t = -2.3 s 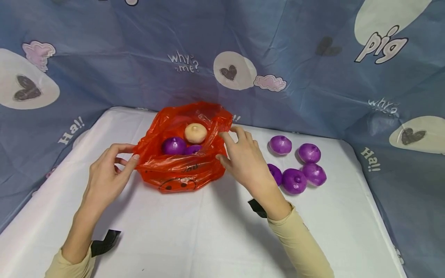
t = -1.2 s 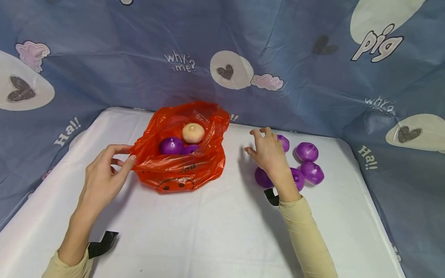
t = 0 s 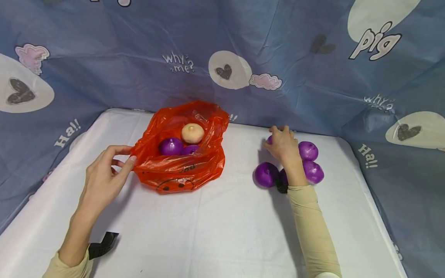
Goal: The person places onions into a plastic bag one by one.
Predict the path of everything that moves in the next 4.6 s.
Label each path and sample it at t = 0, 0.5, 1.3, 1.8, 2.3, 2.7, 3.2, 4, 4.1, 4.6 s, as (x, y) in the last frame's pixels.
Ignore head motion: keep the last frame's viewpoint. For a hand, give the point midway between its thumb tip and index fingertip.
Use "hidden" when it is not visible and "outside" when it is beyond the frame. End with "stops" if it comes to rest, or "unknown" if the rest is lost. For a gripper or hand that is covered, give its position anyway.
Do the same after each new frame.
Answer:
purple onion: (277, 142) (276, 141) (276, 142) (275, 143) (270, 138) (261, 133) (249, 133) (217, 131) (211, 132) (193, 134)
right hand: (263, 137) (266, 138) (265, 141) (265, 141) (262, 136) (252, 132) (240, 133) (208, 132) (202, 132) (182, 137)

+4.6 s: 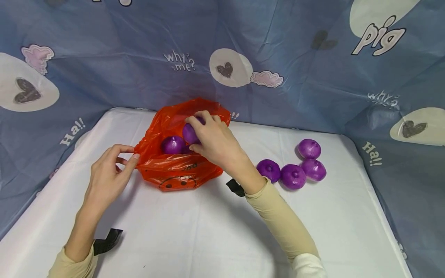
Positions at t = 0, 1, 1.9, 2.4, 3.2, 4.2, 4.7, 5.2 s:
purple onion: (193, 132) (178, 132) hidden hidden (186, 135) stops
right hand: (183, 135) (170, 137) (169, 135) (170, 136) (182, 130) (230, 147) (242, 155) (250, 168)

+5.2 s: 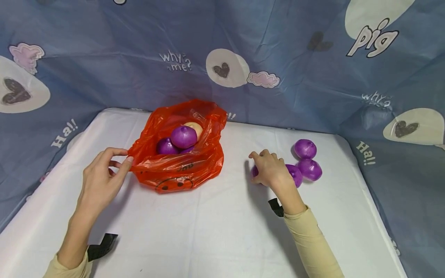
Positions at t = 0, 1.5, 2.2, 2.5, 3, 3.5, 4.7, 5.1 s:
dark purple onion: (259, 171) (251, 159) (246, 153) (243, 152) (234, 143) (213, 140) (169, 139) (165, 145)
right hand: (247, 169) (241, 160) (238, 152) (234, 151) (224, 142) (204, 140) (159, 140) (161, 141)

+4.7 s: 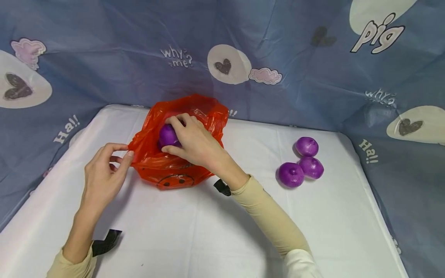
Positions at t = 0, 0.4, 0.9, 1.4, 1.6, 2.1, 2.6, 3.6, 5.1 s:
right hand: (160, 137) (162, 139) (165, 139) (174, 142) (181, 142) (211, 143) (235, 137) (271, 137) (295, 142)

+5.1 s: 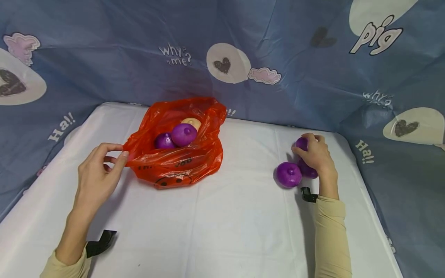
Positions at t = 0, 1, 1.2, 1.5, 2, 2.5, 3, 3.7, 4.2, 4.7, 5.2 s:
purple onion: (304, 145) (302, 145) (302, 146) (300, 145) (298, 141) (288, 135) (266, 131) (230, 126) (198, 126) (174, 134) (167, 136)
right hand: (293, 142) (292, 143) (292, 143) (291, 143) (289, 139) (278, 133) (256, 129) (219, 127) (186, 127) (163, 135) (156, 137)

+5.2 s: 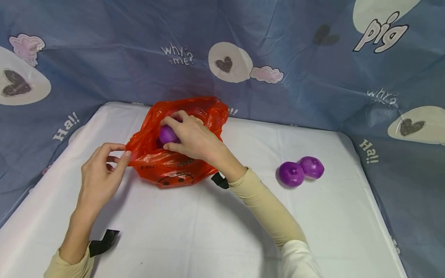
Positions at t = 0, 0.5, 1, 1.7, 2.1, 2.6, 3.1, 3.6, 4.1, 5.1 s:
purple onion: (169, 135) (168, 141) (172, 144) stops
purple onion: (291, 174) (291, 174) (291, 174) (291, 174) (291, 174) (291, 174) (291, 174) (291, 174) (282, 174) (269, 169)
right hand: (159, 137) (157, 137) (163, 137) (182, 141) (205, 143) (235, 149) (256, 156) (266, 165) (269, 172) (261, 169)

